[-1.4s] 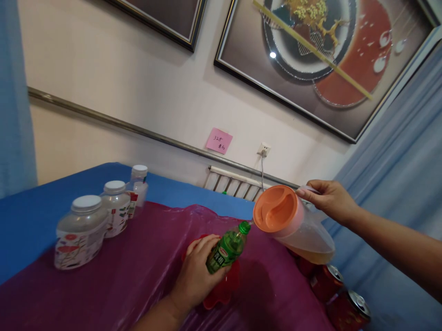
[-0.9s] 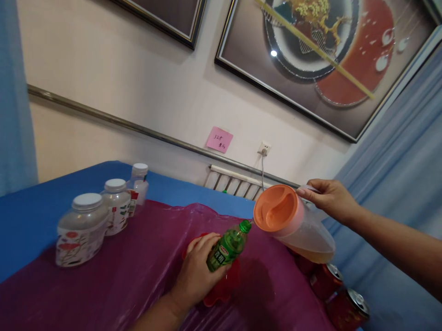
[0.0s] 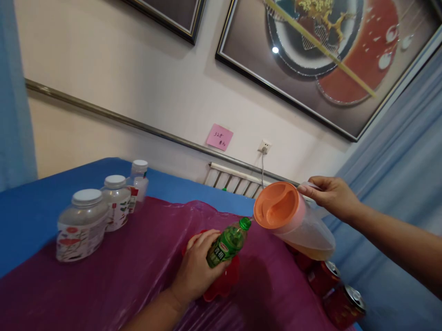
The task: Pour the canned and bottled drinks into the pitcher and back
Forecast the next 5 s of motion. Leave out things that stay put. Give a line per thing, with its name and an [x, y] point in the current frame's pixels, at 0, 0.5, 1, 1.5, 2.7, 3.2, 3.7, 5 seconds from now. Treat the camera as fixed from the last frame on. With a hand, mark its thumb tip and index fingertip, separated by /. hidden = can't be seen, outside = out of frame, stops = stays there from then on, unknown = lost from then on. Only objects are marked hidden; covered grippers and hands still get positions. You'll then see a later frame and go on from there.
clear pitcher with orange lid: [295, 222] [295, 223] [295, 223] [293, 223] [288, 238] [296, 275] [299, 279] [304, 281]
green plastic bottle: [227, 244] [228, 243] [228, 243] [229, 243] [227, 241] [224, 237] [223, 239] [287, 222]
left hand: [222, 260]/[223, 236] [223, 260]/[224, 236] [223, 260]/[223, 236] [224, 260]/[224, 236] [224, 255]/[221, 232] [227, 250]/[218, 228] [224, 250]/[219, 229] [215, 242]/[217, 229]
right hand: [296, 187]/[316, 199] [296, 188]/[316, 199] [296, 188]/[316, 199] [295, 189]/[315, 199] [311, 208]/[322, 228] [329, 261]/[333, 282] [345, 270]/[332, 275] [294, 208]/[299, 213]

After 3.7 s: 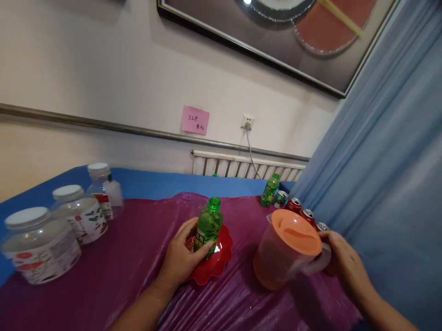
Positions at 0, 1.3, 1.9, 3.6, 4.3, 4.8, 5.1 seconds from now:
green plastic bottle: [209, 228] [276, 197] [277, 202] [281, 202] stops
clear bottle with white and pink label: [43, 248] [43, 248] [43, 248] [114, 205] [196, 229] stops
white bottle cap: [28, 217] hidden hidden [134, 191] [223, 231] stops
left hand: [210, 240]/[202, 220] [199, 234]/[199, 220] [198, 234]/[200, 223] [191, 238]/[190, 228] [195, 235]/[195, 217] stops
right hand: [329, 233]/[319, 239] [281, 182]/[287, 185] [281, 186]/[288, 189] [103, 198]/[130, 190] [218, 236]/[224, 229] [222, 237]/[225, 230] [222, 240]/[224, 221]

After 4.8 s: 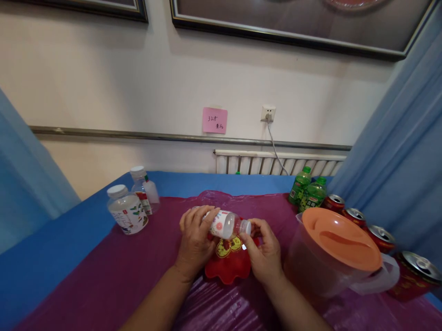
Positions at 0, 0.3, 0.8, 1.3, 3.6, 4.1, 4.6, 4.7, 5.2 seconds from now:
clear pitcher with orange lid: [330, 258] [330, 258] [330, 258] [330, 258] [313, 248] [293, 206] [279, 196] [277, 196] [273, 197]
clear bottle with white and pink label: [223, 224] [222, 222] [222, 222] [222, 221] [230, 224] [230, 227] [233, 228] stops
white bottle cap: [246, 227] [243, 224] [244, 226] [255, 225] [181, 252] stops
left hand: [221, 228]/[219, 211] [218, 228]/[217, 209] [215, 230]/[218, 210] [212, 232]/[216, 209] [230, 242]/[224, 219] [229, 244]/[224, 219] [229, 248]/[226, 221] stops
right hand: [244, 233]/[246, 225] [243, 235]/[245, 216] [245, 234]/[250, 211] [252, 233]/[254, 215] [355, 232]/[353, 249] [304, 168]/[324, 181] [280, 161]/[299, 167] [277, 160]/[297, 167] [268, 164]/[293, 170]

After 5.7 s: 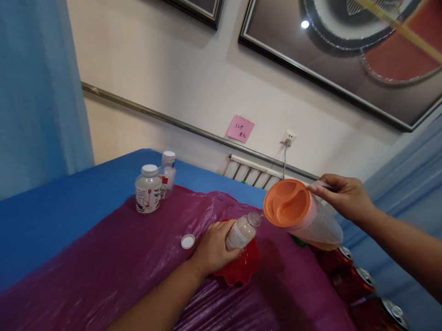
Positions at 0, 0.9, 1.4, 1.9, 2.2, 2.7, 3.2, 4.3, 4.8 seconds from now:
clear pitcher with orange lid: [303, 215] [307, 214] [309, 214] [311, 213] [311, 213] [312, 213] [313, 214] [316, 214] [317, 214]
right hand: [307, 187]/[324, 198] [312, 185]/[327, 195] [315, 184]/[331, 194] [316, 183]/[333, 193] [316, 183]/[332, 193] [317, 182]/[333, 193] [318, 182]/[334, 193] [320, 182]/[335, 194] [322, 183]/[335, 193]

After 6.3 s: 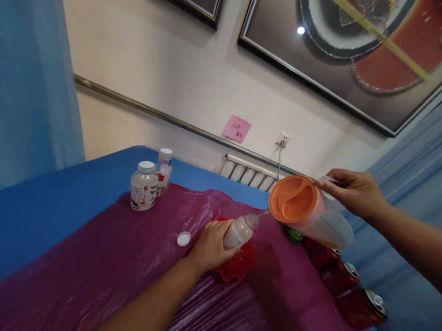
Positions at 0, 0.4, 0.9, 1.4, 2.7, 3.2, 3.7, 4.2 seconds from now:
clear pitcher with orange lid: [309, 212] [310, 213] [310, 214] [291, 225] [293, 238] stops
white bottle cap: [184, 239] [184, 239] [184, 239] [184, 239] [184, 239] [212, 233] [239, 227] [253, 230]
right hand: [314, 183]/[328, 193] [315, 183]/[328, 193] [315, 185]/[328, 194] [315, 199]/[320, 216] [211, 279]/[206, 263] unknown

